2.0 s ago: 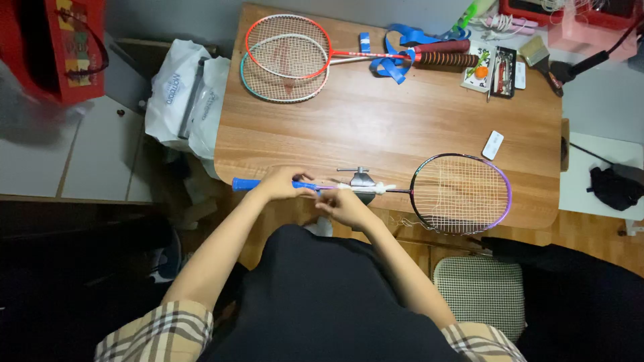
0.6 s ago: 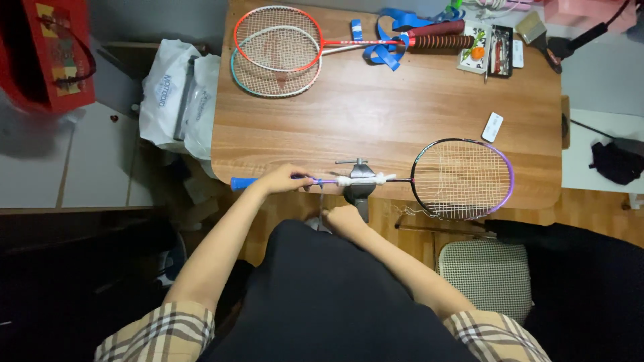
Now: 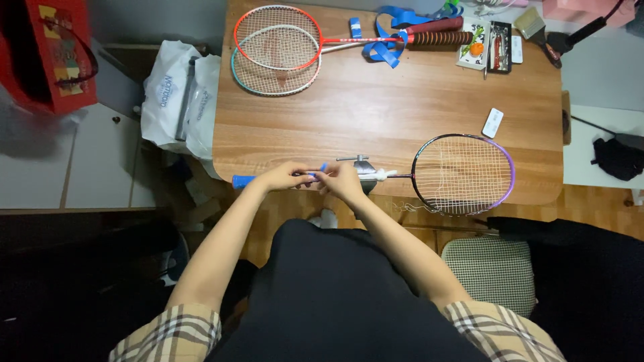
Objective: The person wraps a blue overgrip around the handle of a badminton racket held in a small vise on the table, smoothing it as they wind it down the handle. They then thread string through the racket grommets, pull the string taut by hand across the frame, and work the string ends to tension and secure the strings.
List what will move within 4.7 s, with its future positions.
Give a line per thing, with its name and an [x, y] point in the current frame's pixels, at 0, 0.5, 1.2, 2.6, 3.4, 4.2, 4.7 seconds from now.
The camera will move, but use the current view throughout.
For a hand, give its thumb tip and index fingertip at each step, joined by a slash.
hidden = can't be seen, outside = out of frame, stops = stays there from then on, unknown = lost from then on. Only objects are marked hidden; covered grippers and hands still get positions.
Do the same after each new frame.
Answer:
blue overgrip tape: [310, 175] [319, 181] [299, 172] [293, 180] [303, 176] [297, 183] [295, 184]
left hand: [312, 179]/[321, 171] [312, 176]/[317, 169] [318, 161]/[324, 155] [311, 170]/[309, 165] [314, 159]/[317, 155] [318, 219]/[321, 221] [295, 194]/[299, 183]
right hand: [317, 173]/[320, 179] [330, 205]/[328, 209] [321, 180]/[320, 170] [306, 177]/[303, 181] [308, 186]/[308, 164] [325, 191]/[317, 185] [323, 182]/[316, 180]

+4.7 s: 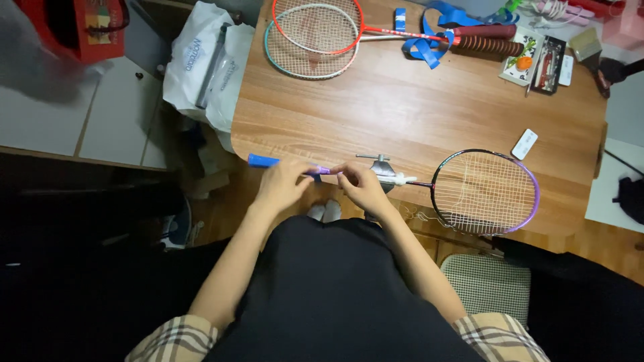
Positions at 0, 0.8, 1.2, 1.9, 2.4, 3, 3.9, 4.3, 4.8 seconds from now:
blue overgrip tape: [311, 173] [307, 163] [310, 161] [309, 182] [304, 176] [303, 169] [307, 171] [302, 184] [306, 177]
left hand: [309, 183]/[314, 172] [311, 171]/[310, 154] [309, 171]/[308, 152] [307, 175]/[311, 171] [304, 193]/[309, 187] [305, 172]/[305, 159] [317, 191]/[324, 183] [307, 224]/[308, 217] [304, 193]/[303, 184]
right hand: [339, 176]/[333, 172] [313, 146]/[315, 152] [322, 133]/[319, 127] [326, 208]/[320, 203] [325, 159]/[326, 158] [304, 156]/[309, 153] [335, 184]/[332, 177] [339, 178]/[334, 180] [319, 156]/[321, 153]

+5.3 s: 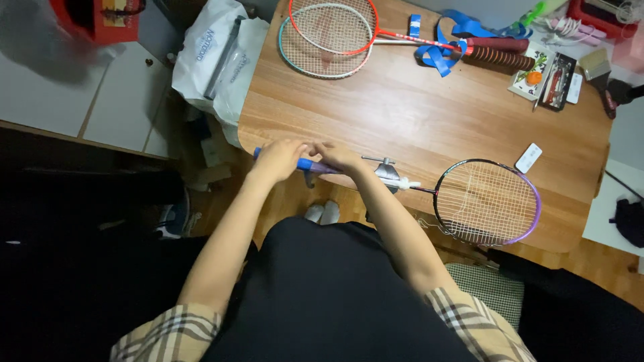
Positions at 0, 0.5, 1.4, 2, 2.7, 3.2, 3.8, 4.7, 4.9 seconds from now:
blue overgrip tape: [305, 165] [304, 157] [322, 171] [309, 183] [305, 172] [310, 163] [321, 154] [306, 187] [311, 193]
left hand: [304, 148]/[304, 145] [305, 136]/[303, 124] [318, 154]/[331, 168] [309, 209]/[317, 203] [310, 161]/[309, 158] [323, 146]/[328, 142] [314, 131]/[322, 119] [309, 163]/[319, 163] [301, 156]/[307, 152]
right hand: [314, 143]/[312, 155] [326, 126]/[314, 130] [321, 174]/[312, 178] [325, 208]/[319, 210] [322, 208]/[326, 200] [335, 154]/[323, 165] [323, 165]/[318, 164] [319, 194]/[324, 202] [331, 214]/[332, 209]

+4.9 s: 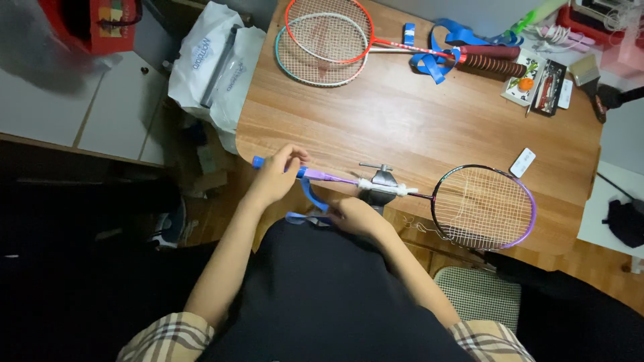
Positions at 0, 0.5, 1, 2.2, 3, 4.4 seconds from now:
blue overgrip tape: [310, 196] [301, 176] [312, 163] [304, 195] [301, 169] [307, 145]
left hand: [301, 160]/[307, 156] [309, 160]/[310, 156] [318, 151]/[326, 144] [293, 171]/[304, 160] [307, 160]/[308, 155] [308, 149]/[318, 130]
right hand: [330, 217]/[331, 211] [328, 211]/[334, 207] [336, 145]/[317, 149] [345, 226]/[319, 222] [333, 199]/[313, 180] [318, 159]/[315, 159]

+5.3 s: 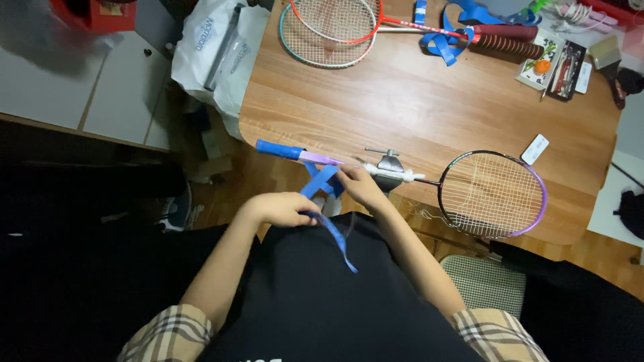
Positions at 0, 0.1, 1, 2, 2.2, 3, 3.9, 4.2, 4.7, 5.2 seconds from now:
blue overgrip tape: [318, 181] [317, 179] [293, 157] [314, 130] [339, 142] [321, 186] [290, 155] [301, 146] [306, 146] [342, 159]
left hand: [311, 225]/[314, 224] [305, 223]/[310, 214] [306, 146]/[308, 136] [313, 121]/[331, 127] [322, 171]/[331, 170] [302, 205]/[308, 205] [304, 145]/[308, 139] [318, 135]/[329, 131] [290, 113]/[326, 115] [316, 187]/[328, 185]
right hand: [334, 172]/[325, 170] [333, 168]/[320, 165] [332, 192]/[315, 184] [324, 160]/[312, 135] [356, 126]/[333, 112] [334, 191]/[316, 193] [335, 203]/[313, 200] [333, 152]/[314, 151] [306, 168]/[296, 172] [347, 155]/[330, 153]

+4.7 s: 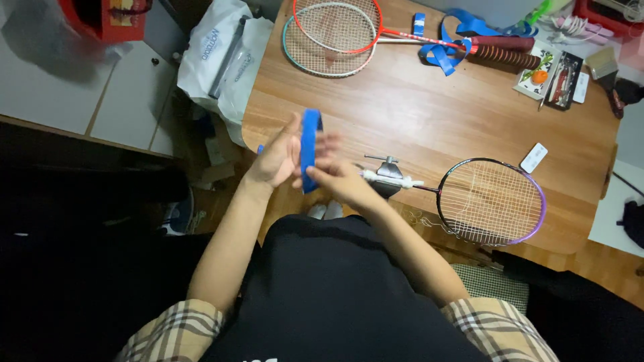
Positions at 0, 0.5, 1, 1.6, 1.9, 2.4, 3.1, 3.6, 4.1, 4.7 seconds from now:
blue overgrip tape: [309, 149] [343, 163] [300, 171] [299, 158] [325, 147] [323, 159] [323, 182] [293, 161] [316, 146] [324, 170]
left hand: [294, 117]/[328, 119] [318, 191]/[330, 189] [297, 149]/[295, 140] [315, 144]/[329, 139] [297, 131]/[313, 149] [324, 170]/[333, 183] [291, 144]/[288, 139] [300, 148]/[303, 132] [292, 133]/[298, 150] [330, 186]/[330, 202]
right hand: [308, 172]/[298, 175] [348, 158]/[332, 156] [349, 205]/[335, 196] [325, 152]/[313, 157] [336, 135]/[325, 126] [330, 172]/[312, 152] [351, 218]/[346, 213] [336, 197]/[335, 197] [348, 123]/[326, 123] [331, 162]/[310, 163]

